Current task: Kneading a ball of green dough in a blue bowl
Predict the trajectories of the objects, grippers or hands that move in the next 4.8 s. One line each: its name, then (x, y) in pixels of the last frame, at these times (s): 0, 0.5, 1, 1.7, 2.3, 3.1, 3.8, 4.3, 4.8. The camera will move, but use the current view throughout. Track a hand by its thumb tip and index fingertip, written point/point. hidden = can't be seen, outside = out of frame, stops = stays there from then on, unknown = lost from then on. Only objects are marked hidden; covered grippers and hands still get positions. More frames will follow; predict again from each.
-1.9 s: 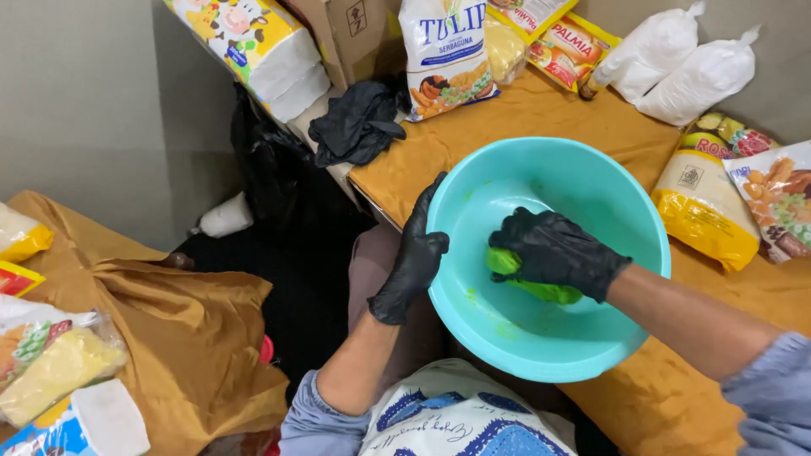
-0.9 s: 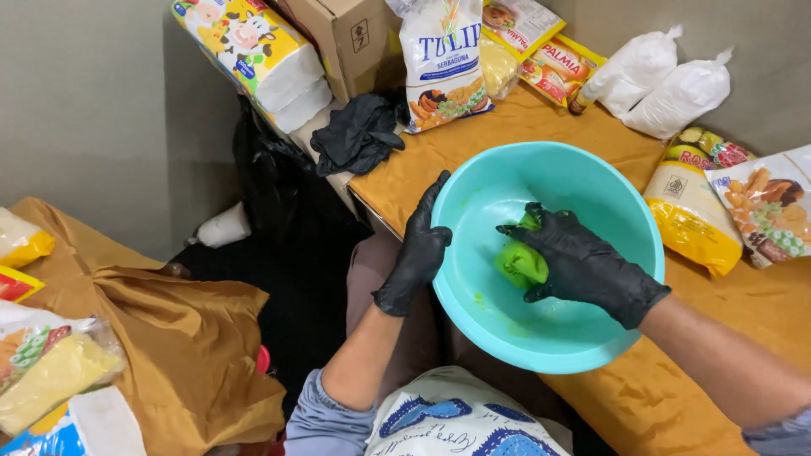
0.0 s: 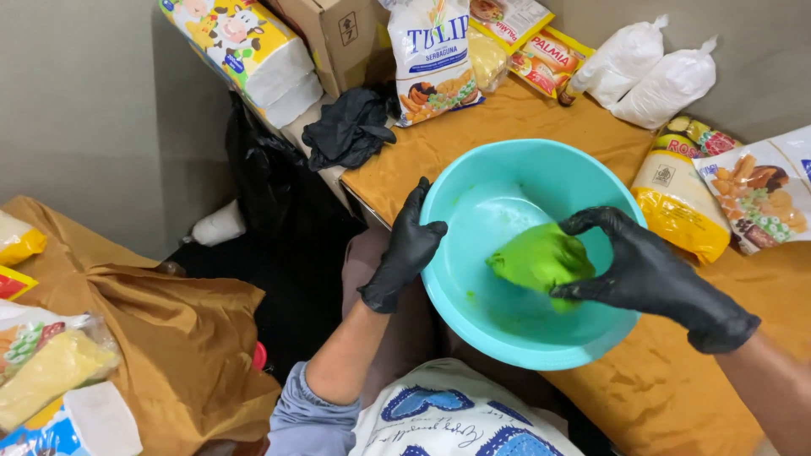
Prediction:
green dough ball: (544, 262) (498, 270) (489, 285) (557, 277) (498, 242) (520, 311) (502, 246) (515, 241) (518, 297)
turquoise plastic bowl: (532, 253) (536, 250) (547, 252) (540, 270) (539, 268) (555, 272) (539, 281) (546, 280) (538, 264)
left hand: (443, 223)/(422, 180) (441, 234)/(442, 173) (440, 230)/(443, 171) (440, 243)/(441, 176) (442, 254)/(446, 196) (447, 255)/(449, 197) (444, 244)/(445, 185) (445, 247)/(451, 183) (449, 243)/(439, 191)
right hand: (560, 296)/(569, 226) (461, 291)/(462, 235) (468, 290)/(465, 249) (567, 306)/(559, 248) (471, 242)/(493, 207) (549, 333)/(518, 295) (498, 303)/(509, 204) (508, 250)/(511, 208) (515, 348)/(498, 258)

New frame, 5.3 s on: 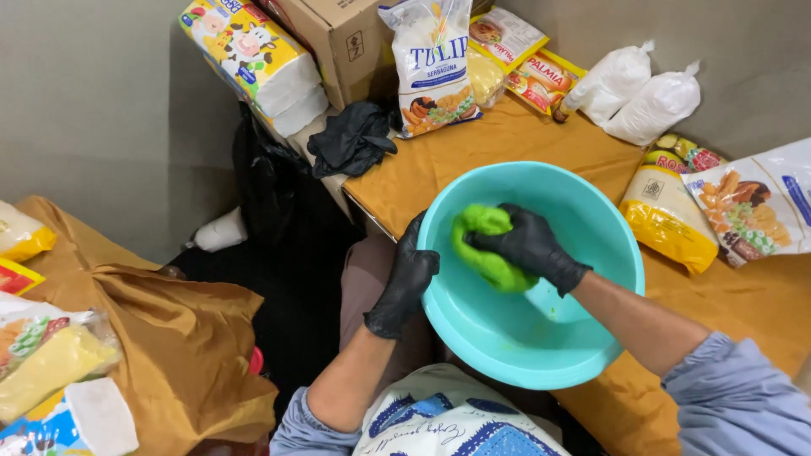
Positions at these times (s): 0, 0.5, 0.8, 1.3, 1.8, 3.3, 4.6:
green dough ball: (492, 248) (491, 276) (477, 254) (520, 241) (515, 279) (482, 254) (556, 288)
left hand: (438, 263)/(438, 211) (436, 249)/(438, 205) (437, 250)/(439, 204) (430, 249)/(432, 200) (438, 250)/(439, 200) (429, 241)/(440, 191) (422, 242)/(436, 186)
right hand: (466, 243)/(483, 221) (500, 328)/(472, 250) (461, 280)/(457, 218) (521, 260)/(536, 219) (493, 324)/(477, 254) (454, 255)/(443, 223) (551, 338)/(541, 240)

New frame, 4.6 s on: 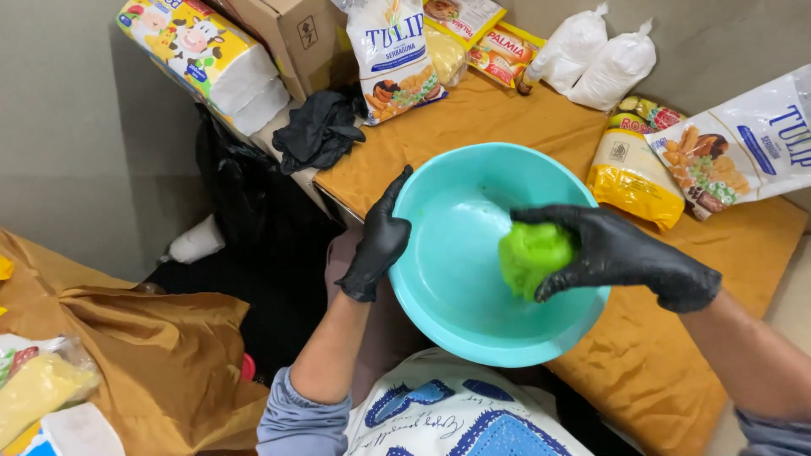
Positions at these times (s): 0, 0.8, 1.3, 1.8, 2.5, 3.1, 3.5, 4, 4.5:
green dough ball: (536, 257) (487, 265) (507, 260) (491, 253) (461, 234) (486, 200) (493, 239) (467, 229) (515, 232)
turquoise plastic bowl: (499, 255) (509, 256) (507, 254) (507, 251) (505, 251) (503, 246) (503, 251) (501, 249) (500, 236)
left hand: (401, 227)/(409, 170) (410, 229)/(417, 169) (411, 222)/(411, 179) (408, 229)/(413, 187) (414, 222)/(413, 181) (405, 236)/(407, 186) (407, 233)/(406, 185) (403, 231)/(404, 186) (407, 234)/(407, 180)
right hand: (535, 306)/(517, 212) (449, 277)/(457, 231) (497, 317)/(486, 227) (446, 261)/(454, 231) (459, 287)/(446, 201) (496, 229)/(499, 179) (496, 303)/(473, 227) (433, 220)/(440, 194) (508, 281)/(491, 209)

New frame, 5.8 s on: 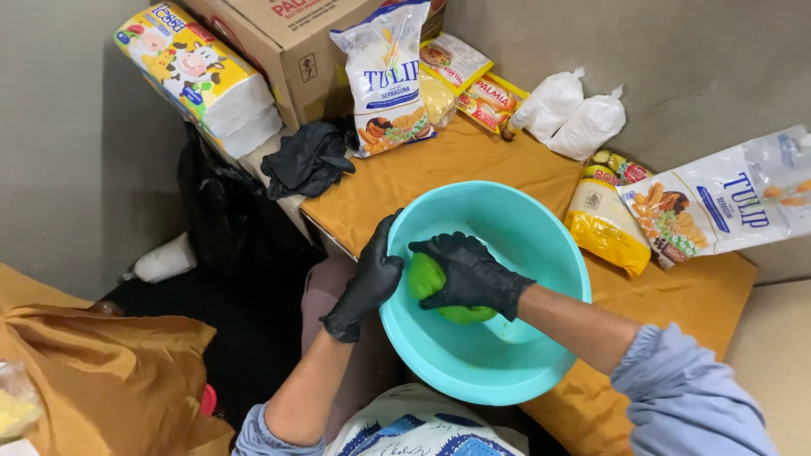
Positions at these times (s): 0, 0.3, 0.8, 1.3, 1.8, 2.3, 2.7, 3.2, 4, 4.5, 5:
green dough ball: (446, 288) (457, 241) (465, 288) (472, 251) (475, 302) (482, 312) (486, 313) (474, 301) (466, 293) (445, 294) (458, 291)
left hand: (397, 257)/(399, 210) (388, 268)/(392, 215) (396, 261)/(402, 212) (391, 260)/(397, 206) (397, 261)/(402, 208) (483, 333)/(517, 287) (499, 318)/(511, 277) (488, 355)/(531, 327) (491, 314)/(479, 254) (455, 366)/(483, 311) (487, 303)/(487, 276)
right hand: (421, 309)/(410, 245) (434, 215)/(446, 194) (458, 326)/(445, 239) (443, 234)/(458, 215) (466, 292)/(476, 237) (544, 230)/(551, 228) (547, 231)/(555, 228) (545, 231)/(550, 230) (542, 239)/(548, 236) stops

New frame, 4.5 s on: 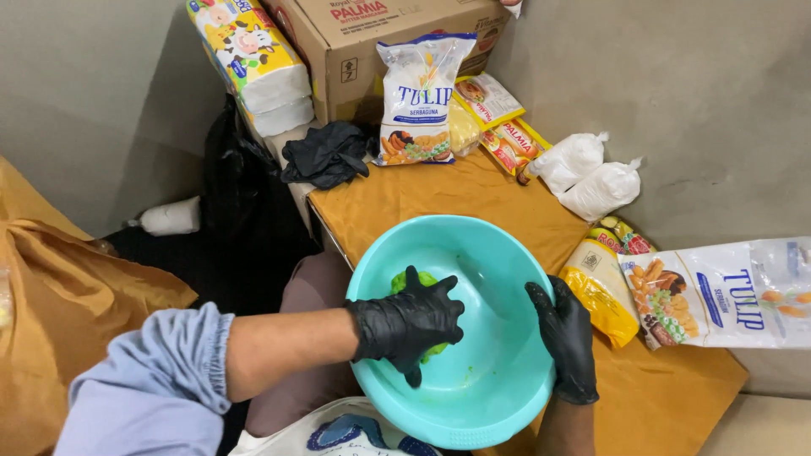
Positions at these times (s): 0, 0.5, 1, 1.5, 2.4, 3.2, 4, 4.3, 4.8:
green dough ball: (421, 312) (434, 312) (452, 327) (440, 326) (454, 312) (433, 328) (452, 326) (471, 319) (448, 331)
left hand: (411, 385)/(454, 339) (459, 331)/(466, 305) (480, 345)/(474, 313) (472, 348)/(490, 329) (481, 343)/(487, 314) (451, 404)/(481, 324) (486, 346)/(483, 305) (483, 361)/(503, 321) (438, 393)/(492, 326)

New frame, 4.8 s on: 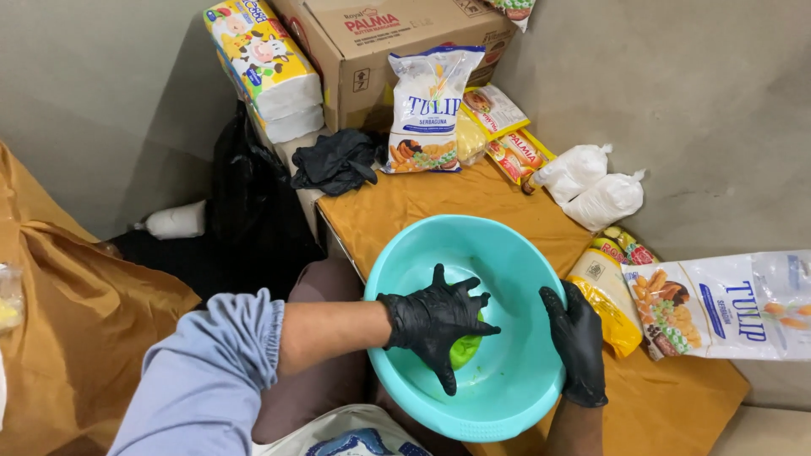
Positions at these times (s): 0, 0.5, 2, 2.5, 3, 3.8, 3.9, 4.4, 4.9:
green dough ball: (459, 334) (463, 326) (442, 297) (456, 268) (432, 266) (449, 354) (473, 345) (487, 334) (437, 363)
turquoise plastic bowl: (465, 328) (467, 324) (468, 318) (472, 315) (471, 311) (472, 332) stops
left hand: (450, 394)/(502, 329) (496, 344)/(499, 313) (387, 273)/(407, 219) (392, 277)/(403, 224) (392, 275)/(402, 219) (398, 284)/(421, 225) (400, 285)/(422, 224) (397, 298)/(391, 233) (398, 295)/(399, 236)
right hand: (544, 289)/(542, 285) (544, 283)/(553, 285) (407, 280)/(421, 257) (433, 272)/(480, 233) (412, 263)/(454, 228) (465, 377)/(440, 325) (509, 358)/(485, 310) (463, 360)/(481, 307) (422, 370)/(445, 329)

